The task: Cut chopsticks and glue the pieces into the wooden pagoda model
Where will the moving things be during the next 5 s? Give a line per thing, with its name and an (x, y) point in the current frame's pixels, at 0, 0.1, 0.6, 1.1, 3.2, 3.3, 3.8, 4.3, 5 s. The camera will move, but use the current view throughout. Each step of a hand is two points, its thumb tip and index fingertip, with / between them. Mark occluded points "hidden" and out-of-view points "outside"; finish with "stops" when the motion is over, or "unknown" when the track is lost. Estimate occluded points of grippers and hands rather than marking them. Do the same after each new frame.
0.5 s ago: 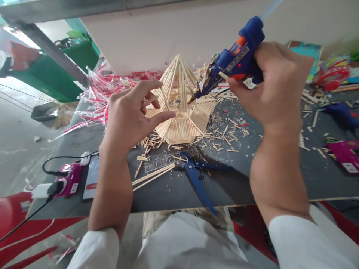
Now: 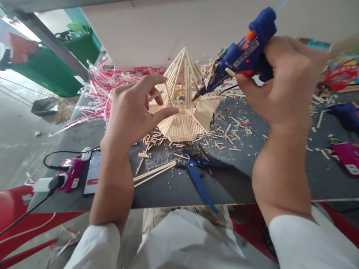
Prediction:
blue hot glue gun: (245, 54) (244, 53) (245, 53) (248, 50) hidden (255, 108) (270, 114) stops
short chopstick piece: (169, 94) (169, 94) (167, 94) (168, 94) (171, 94) (175, 97) (188, 103) (197, 95) (192, 93)
left hand: (177, 109)/(168, 83) (178, 109)/(167, 83) (175, 109)/(166, 83) (177, 110)/(167, 86) (175, 103)/(176, 91) (179, 105)/(178, 101) (192, 110)/(188, 112) (178, 101)/(180, 98) (182, 104)/(185, 99)
right hand: (234, 79)/(241, 43) (233, 79)/(240, 43) (234, 77)/(242, 63) (236, 75)/(244, 59) unknown

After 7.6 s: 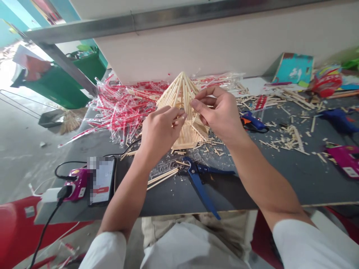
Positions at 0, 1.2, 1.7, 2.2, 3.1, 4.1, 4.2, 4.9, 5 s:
wooden chopstick length: hidden hidden (143, 183) (158, 183) (177, 183) stops
left hand: (181, 116)/(184, 117) (173, 125)/(173, 123) (148, 190)/(153, 180) (182, 190)/(185, 183) (175, 190)/(177, 181) (177, 191)/(181, 178) stops
right hand: (188, 101)/(198, 100) (209, 113)/(218, 103) (231, 178)/(232, 174) (232, 178)/(230, 170) (235, 179)/(231, 177) (228, 185)/(233, 174) (210, 194)/(219, 172) (203, 187)/(216, 168) (200, 188)/(216, 168)

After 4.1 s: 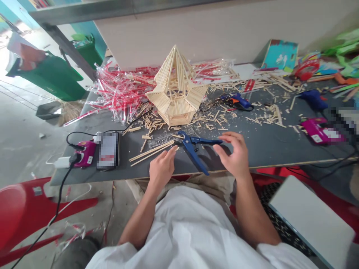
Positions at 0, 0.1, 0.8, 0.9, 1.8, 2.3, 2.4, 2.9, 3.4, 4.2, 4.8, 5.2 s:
wooden chopstick length: (175, 149) (175, 148) (176, 149) (174, 146) (185, 115) (192, 92) (190, 91) (190, 87) (188, 88) (186, 88) (187, 93) (187, 96)
right hand: (214, 145)/(219, 137) (200, 153)/(208, 136) (196, 152)/(207, 137) (193, 154)/(206, 137) (180, 161)/(156, 160) (224, 176)/(206, 172) (225, 140)/(206, 131) (185, 76)/(187, 71) (185, 78)/(188, 72) (181, 76)/(189, 71) stops

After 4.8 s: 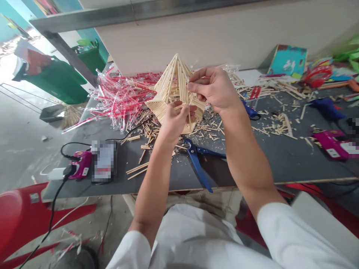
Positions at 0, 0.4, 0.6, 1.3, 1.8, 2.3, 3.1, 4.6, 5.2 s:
wooden chopstick length: (189, 105) (189, 108) (189, 108) (189, 106) (189, 106) (189, 108) (186, 116) (186, 152) (181, 152)
left hand: (189, 105)/(188, 102) (189, 103)/(195, 104) (189, 103)/(196, 104) (189, 101)/(194, 101) (189, 102)/(193, 102) (189, 102)/(192, 103) (189, 108)/(192, 111) (187, 153)/(191, 152) (174, 157)/(181, 153)
right hand: (183, 85)/(192, 83) (183, 88)/(192, 83) (183, 88)/(192, 82) (182, 82)/(193, 82) (182, 83)/(193, 82) (183, 86)/(193, 83) (197, 87)/(202, 87) (191, 150)/(193, 151) (198, 160)/(203, 143)

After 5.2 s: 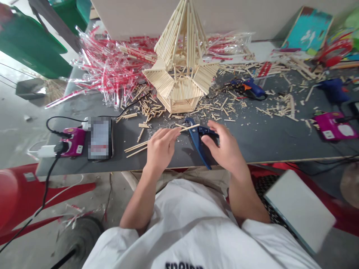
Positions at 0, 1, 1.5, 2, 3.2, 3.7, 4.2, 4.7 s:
wooden chopstick length: (184, 129) (177, 130) (178, 131) (179, 131) (187, 137) stops
left hand: (176, 134)/(183, 130) (172, 135)/(176, 132) (173, 136)/(175, 133) (173, 135)/(175, 133) (180, 143)/(186, 135) stops
right hand: (201, 137)/(206, 121) (228, 133)/(237, 111) unknown

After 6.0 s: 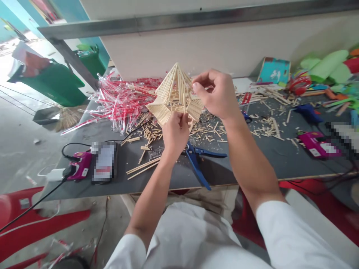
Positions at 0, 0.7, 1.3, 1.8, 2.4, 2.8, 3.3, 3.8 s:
wooden chopstick length: (185, 105) (189, 104) (188, 104) (188, 105) (188, 112) stops
left hand: (188, 115)/(188, 120) (189, 108)/(191, 116) (188, 109)/(190, 112) (185, 107)/(190, 112) (188, 106)/(193, 106) stops
right hand: (190, 86)/(193, 87) (184, 93)/(190, 89) (183, 91)/(192, 90) (184, 89)/(189, 90) (184, 87)/(190, 89) (182, 88)/(192, 89) (182, 87)/(192, 89) (183, 90)/(190, 89)

